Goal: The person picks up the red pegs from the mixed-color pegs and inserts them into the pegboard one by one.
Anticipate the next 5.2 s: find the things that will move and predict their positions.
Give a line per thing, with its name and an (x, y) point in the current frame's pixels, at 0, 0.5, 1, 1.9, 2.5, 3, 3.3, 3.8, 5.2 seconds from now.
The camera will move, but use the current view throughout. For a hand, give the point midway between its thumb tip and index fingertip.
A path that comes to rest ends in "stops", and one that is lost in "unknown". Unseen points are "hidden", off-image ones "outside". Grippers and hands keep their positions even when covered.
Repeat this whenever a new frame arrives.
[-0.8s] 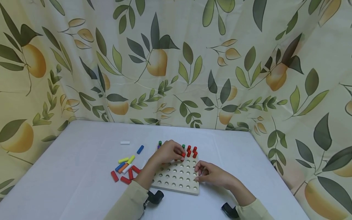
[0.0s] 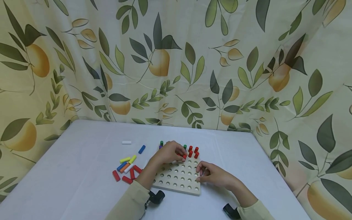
left hand: (192, 158) (192, 157) (189, 155) (162, 152) (142, 157) (126, 162) (122, 167) (122, 169) (126, 169)

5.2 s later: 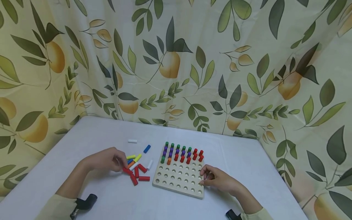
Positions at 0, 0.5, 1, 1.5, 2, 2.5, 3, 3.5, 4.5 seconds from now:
red peg: (127, 170) (121, 168) (125, 167) (126, 165) (130, 159) (142, 151) (154, 150) (166, 149) (187, 152)
yellow peg: (131, 157) (131, 157) (131, 157) (131, 154) (129, 146) stops
left hand: (131, 168) (129, 167) (134, 169) (135, 166) (138, 161) (150, 153) (161, 152) (174, 152) (194, 155)

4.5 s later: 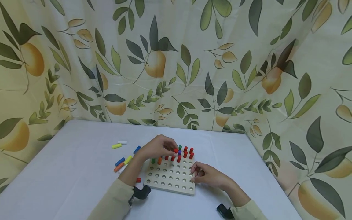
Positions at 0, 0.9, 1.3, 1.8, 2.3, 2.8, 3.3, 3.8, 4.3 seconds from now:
red peg: (175, 150) (188, 152) (189, 154) (187, 155) (186, 158) stops
left hand: (184, 153) (196, 155) (195, 156) (194, 157) stops

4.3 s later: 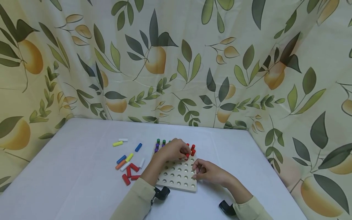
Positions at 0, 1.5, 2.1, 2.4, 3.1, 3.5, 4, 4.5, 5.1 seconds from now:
left hand: (195, 156) (175, 154) (155, 158) (147, 160) (141, 162) (142, 164) (141, 162) (142, 160) (144, 164)

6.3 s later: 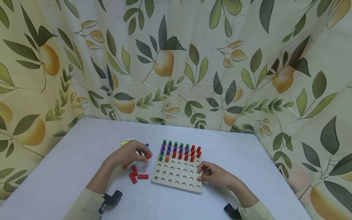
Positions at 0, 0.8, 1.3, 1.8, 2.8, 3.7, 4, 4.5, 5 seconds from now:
red peg: (148, 156) (163, 148) (175, 149) (184, 150) (199, 153) (200, 155) (200, 156) stops
left hand: (157, 158) (172, 151) (183, 152) (192, 153) (207, 155) (207, 158) stops

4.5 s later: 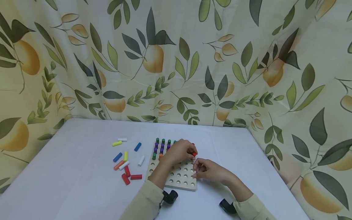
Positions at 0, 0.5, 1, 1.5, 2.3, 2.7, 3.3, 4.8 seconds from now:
left hand: (201, 156) (201, 155) (201, 155) (200, 155) (181, 149) (170, 148) (147, 153) (133, 164)

